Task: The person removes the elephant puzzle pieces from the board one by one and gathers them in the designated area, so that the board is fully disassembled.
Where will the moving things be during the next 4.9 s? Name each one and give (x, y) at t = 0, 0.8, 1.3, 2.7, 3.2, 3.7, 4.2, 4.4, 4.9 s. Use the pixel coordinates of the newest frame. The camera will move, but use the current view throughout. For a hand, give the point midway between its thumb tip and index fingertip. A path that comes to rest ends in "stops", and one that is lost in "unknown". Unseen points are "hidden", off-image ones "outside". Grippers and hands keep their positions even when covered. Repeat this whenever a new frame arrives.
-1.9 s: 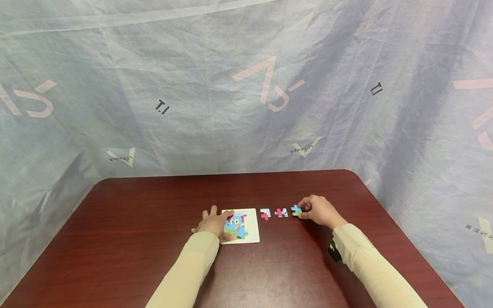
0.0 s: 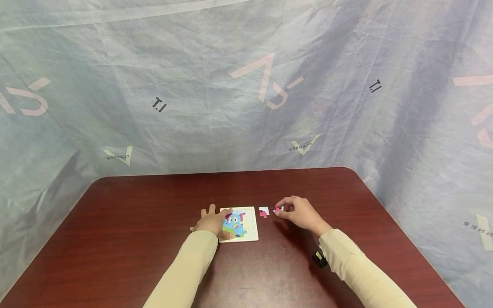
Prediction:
right hand: (279, 211) (261, 215) (252, 215) (245, 218) stops

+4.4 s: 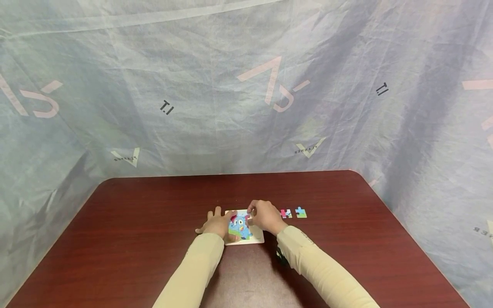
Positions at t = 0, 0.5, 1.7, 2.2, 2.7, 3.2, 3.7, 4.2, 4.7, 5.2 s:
pale blue and pink edge puzzle piece: (243, 216) (243, 216) (244, 216) (244, 215) (245, 214) (245, 210) (250, 213) (261, 214) (269, 218) (272, 226)
right hand: (250, 219) (250, 219) (250, 217) (249, 217) (250, 217) (250, 213) (256, 215) (266, 217) (275, 220) (280, 228)

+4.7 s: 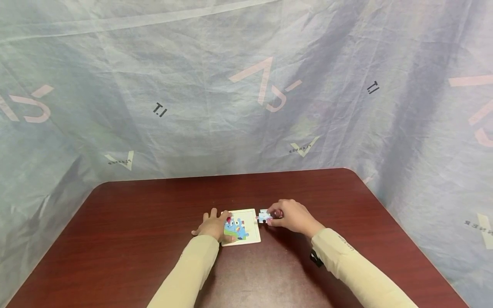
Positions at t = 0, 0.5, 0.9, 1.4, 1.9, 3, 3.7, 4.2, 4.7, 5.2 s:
pale blue and pink edge puzzle piece: (264, 217) (268, 225) stops
right hand: (271, 219) (275, 227) (275, 228) (276, 228) (275, 228) (264, 216) (251, 218) (244, 221) (244, 226) (244, 227)

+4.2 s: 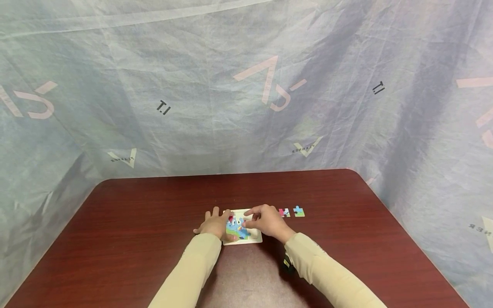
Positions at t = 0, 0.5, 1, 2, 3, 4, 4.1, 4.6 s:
elephant face puzzle piece: (240, 224) (240, 224) (241, 223) (243, 221) (245, 218) (252, 215) (253, 215) (263, 215)
right hand: (246, 221) (246, 226) (246, 226) (250, 224) (251, 223) (257, 217) (258, 217) (267, 216)

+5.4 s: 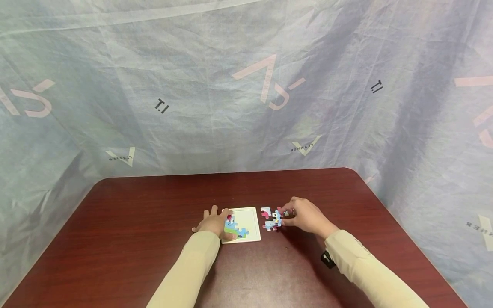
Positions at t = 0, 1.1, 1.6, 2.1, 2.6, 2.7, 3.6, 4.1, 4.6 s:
elephant face puzzle piece: (277, 218) (288, 226) stops
right hand: (283, 218) (293, 228) (292, 223) (283, 223) (273, 225) (272, 225) (253, 228) (247, 231) (243, 234)

